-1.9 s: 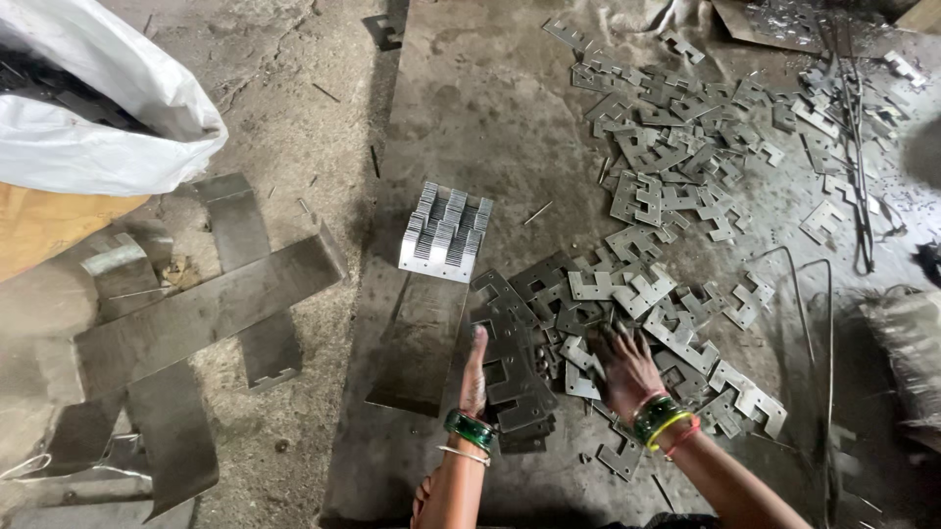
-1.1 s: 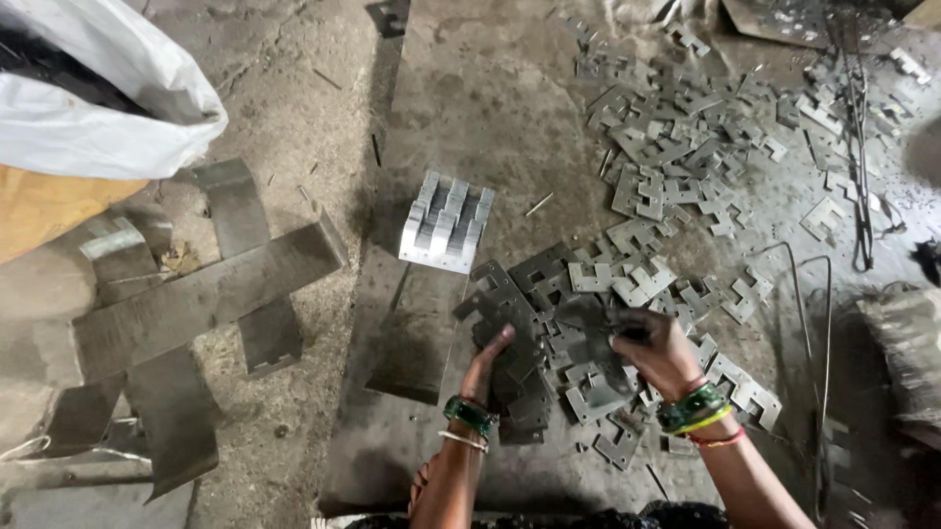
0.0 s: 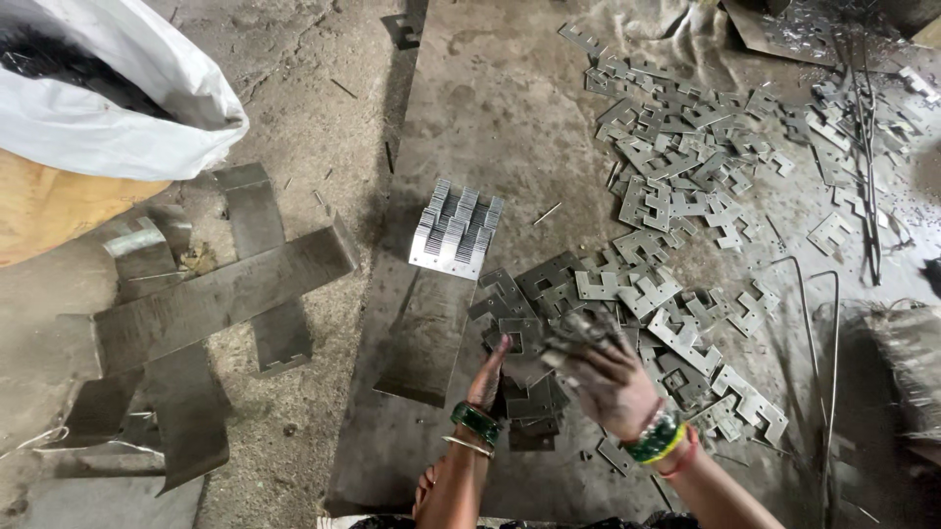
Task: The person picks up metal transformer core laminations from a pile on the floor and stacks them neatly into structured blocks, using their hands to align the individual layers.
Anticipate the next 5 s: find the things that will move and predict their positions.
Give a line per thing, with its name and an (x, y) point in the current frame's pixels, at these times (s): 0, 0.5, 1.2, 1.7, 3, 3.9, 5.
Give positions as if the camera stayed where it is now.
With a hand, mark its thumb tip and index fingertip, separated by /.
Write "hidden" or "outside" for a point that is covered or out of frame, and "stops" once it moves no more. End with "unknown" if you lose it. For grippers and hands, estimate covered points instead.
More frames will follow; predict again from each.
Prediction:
bunch of E-shaped metal laminations: (528, 382) (550, 369) (570, 434) (536, 425) (528, 441) (432, 330) (445, 267)
left hand: (507, 334)/(511, 335) (552, 387)/(537, 349) (552, 457)/(555, 400) (497, 365)/(498, 375) (486, 379)/(500, 374) (465, 379)/(461, 363) (471, 389)/(469, 368)
right hand: (578, 371)/(561, 364) (566, 404)/(576, 359) (573, 462)/(583, 395) (557, 457)/(572, 399) (544, 474)/(549, 413) (456, 373)/(452, 302) (520, 349)/(520, 308)

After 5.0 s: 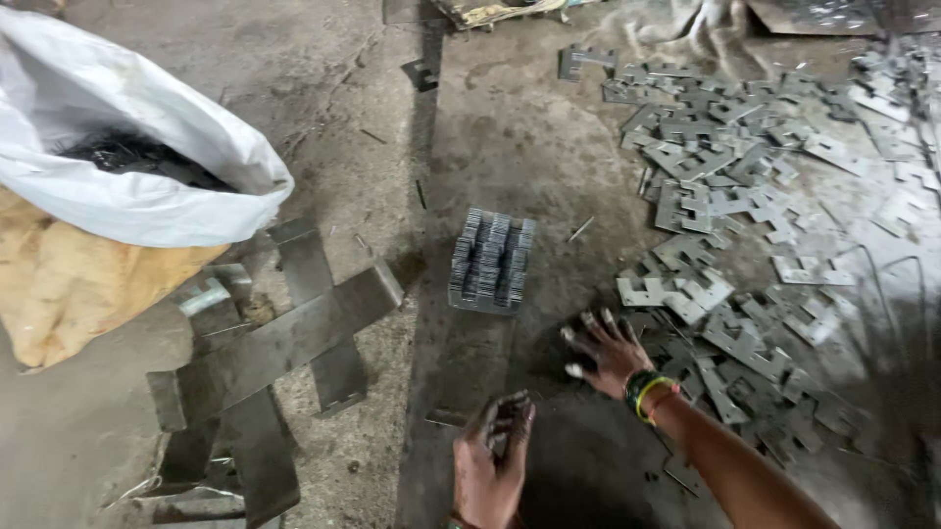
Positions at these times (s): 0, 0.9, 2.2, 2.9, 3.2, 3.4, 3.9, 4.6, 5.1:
left hand: (524, 417)/(520, 395) (560, 381)/(560, 387) (557, 370)/(560, 368) (578, 373)/(573, 373) (572, 372)/(579, 360) (569, 374)/(562, 377) (570, 358)/(574, 360) (558, 361)/(554, 362) (552, 357)/(540, 366)
right hand: (569, 369)/(565, 328) (677, 382)/(667, 361) (661, 370)/(686, 345) (636, 357)/(654, 348) (632, 332)/(642, 328) (634, 362)/(647, 357) (689, 298)/(660, 265) (665, 387)/(637, 361) (608, 368)/(611, 348)

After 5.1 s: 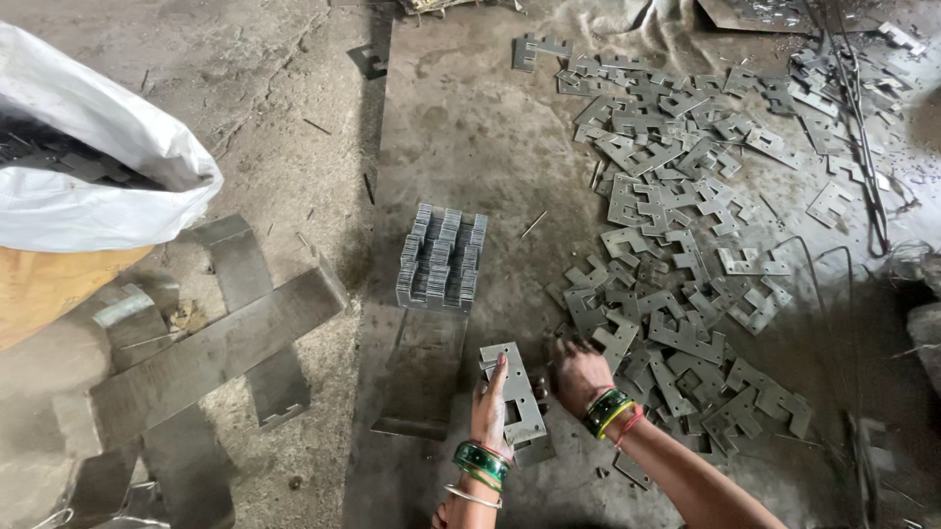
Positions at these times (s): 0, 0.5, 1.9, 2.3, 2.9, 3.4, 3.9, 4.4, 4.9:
left hand: (499, 360)/(490, 368) (514, 370)/(523, 362) (497, 367)/(499, 350) (484, 363)/(517, 363) (478, 358)/(526, 361) (486, 366)/(494, 359) (497, 364)/(502, 353) (487, 364)/(488, 355) (492, 365)/(499, 351)
right hand: (558, 367)/(561, 346) (635, 350)/(595, 322) (593, 317)/(605, 309) (570, 341)/(573, 318) (612, 353)/(619, 331) (582, 363)/(583, 336) (607, 320)/(645, 308) (592, 366)/(598, 319) (582, 349)/(580, 334)

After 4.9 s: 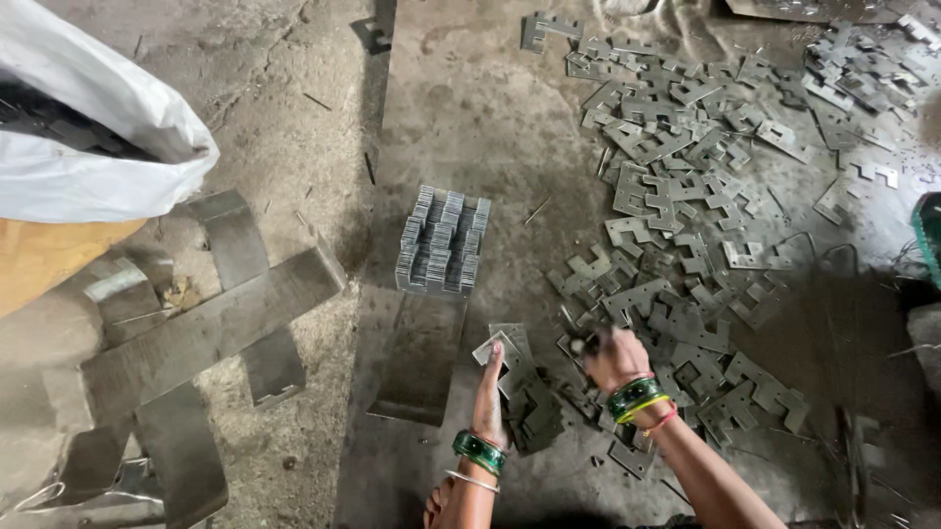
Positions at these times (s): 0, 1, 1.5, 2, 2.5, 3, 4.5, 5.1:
left hand: (492, 352)/(499, 338) (509, 360)/(514, 348) (521, 358)/(533, 355) (511, 360)/(525, 358) (516, 363)/(527, 351) (509, 363)/(521, 351) (507, 362)/(518, 352) (506, 357)/(514, 345)
right hand: (583, 339)/(582, 324) (612, 344)/(607, 328) (693, 335)/(668, 297) (621, 356)/(615, 323) (657, 305)/(631, 283) (662, 349)/(633, 317) (616, 352)/(621, 331) (641, 360)/(657, 331)

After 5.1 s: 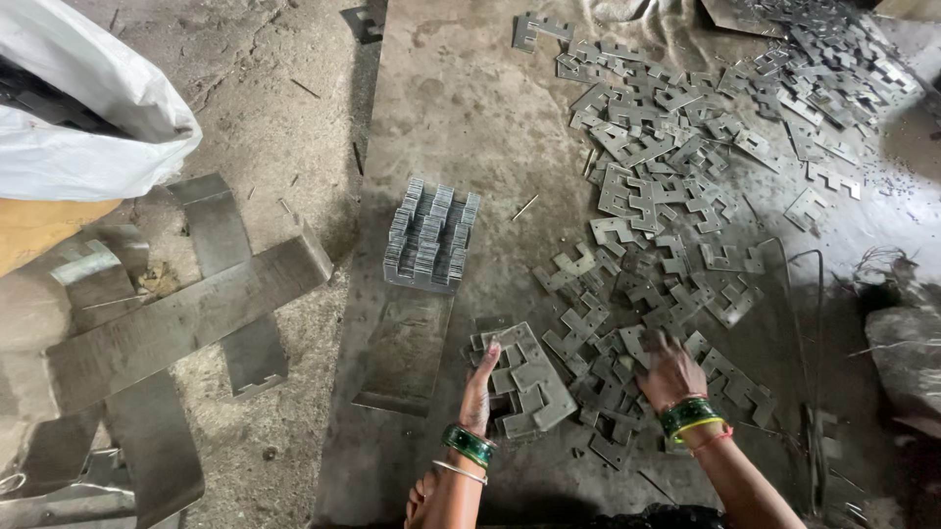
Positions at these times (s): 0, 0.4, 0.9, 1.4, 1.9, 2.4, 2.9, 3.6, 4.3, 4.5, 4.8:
bunch of E-shaped metal laminations: (520, 379) (513, 379) (509, 373) (503, 373) (505, 376) (506, 378) (548, 385) (502, 403) (496, 409) (497, 369) (396, 341)
left hand: (493, 349)/(500, 338) (495, 353)/(506, 344) (493, 348)/(496, 344) (491, 356)/(508, 348) (495, 360)/(506, 352) (498, 357)/(508, 347) (527, 407)/(514, 389) (483, 347)/(462, 376) (438, 336)/(453, 329) (393, 345)/(414, 332) (372, 345)/(386, 332)
right hand: (623, 354)/(640, 326) (643, 364)/(646, 358) (629, 353)/(625, 331) (539, 348)/(533, 325) (607, 462)/(590, 447) (609, 379)/(604, 357) (561, 421)/(585, 361) (524, 431)/(532, 380) (512, 427)/(518, 375) (494, 392)/(513, 361) (406, 353)/(400, 313)

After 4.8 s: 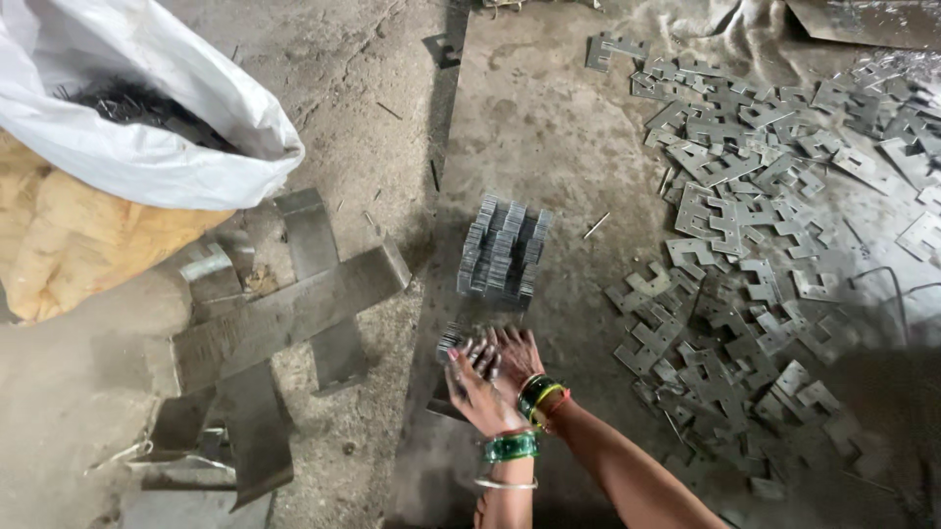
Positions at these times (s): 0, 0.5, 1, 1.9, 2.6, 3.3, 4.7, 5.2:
bunch of E-shaped metal laminations: (470, 350) (492, 300) stops
bunch of E-shaped metal laminations: hidden hidden hidden (572, 384) (567, 387) (590, 395) (590, 392) (597, 399)
left hand: (455, 352)/(467, 340) (488, 338)/(504, 328) (552, 337)/(557, 345) (564, 354)/(554, 331) (547, 343)/(547, 349) (587, 357)/(595, 360) (596, 364)/(592, 357) (584, 358)/(589, 356)
right hand: (480, 362)/(476, 323) (553, 316)/(544, 277) (648, 293)/(624, 264) (677, 307)/(650, 276) (656, 357)/(627, 329) (721, 395)/(738, 396) (736, 351)/(697, 329) (702, 381)/(657, 343)

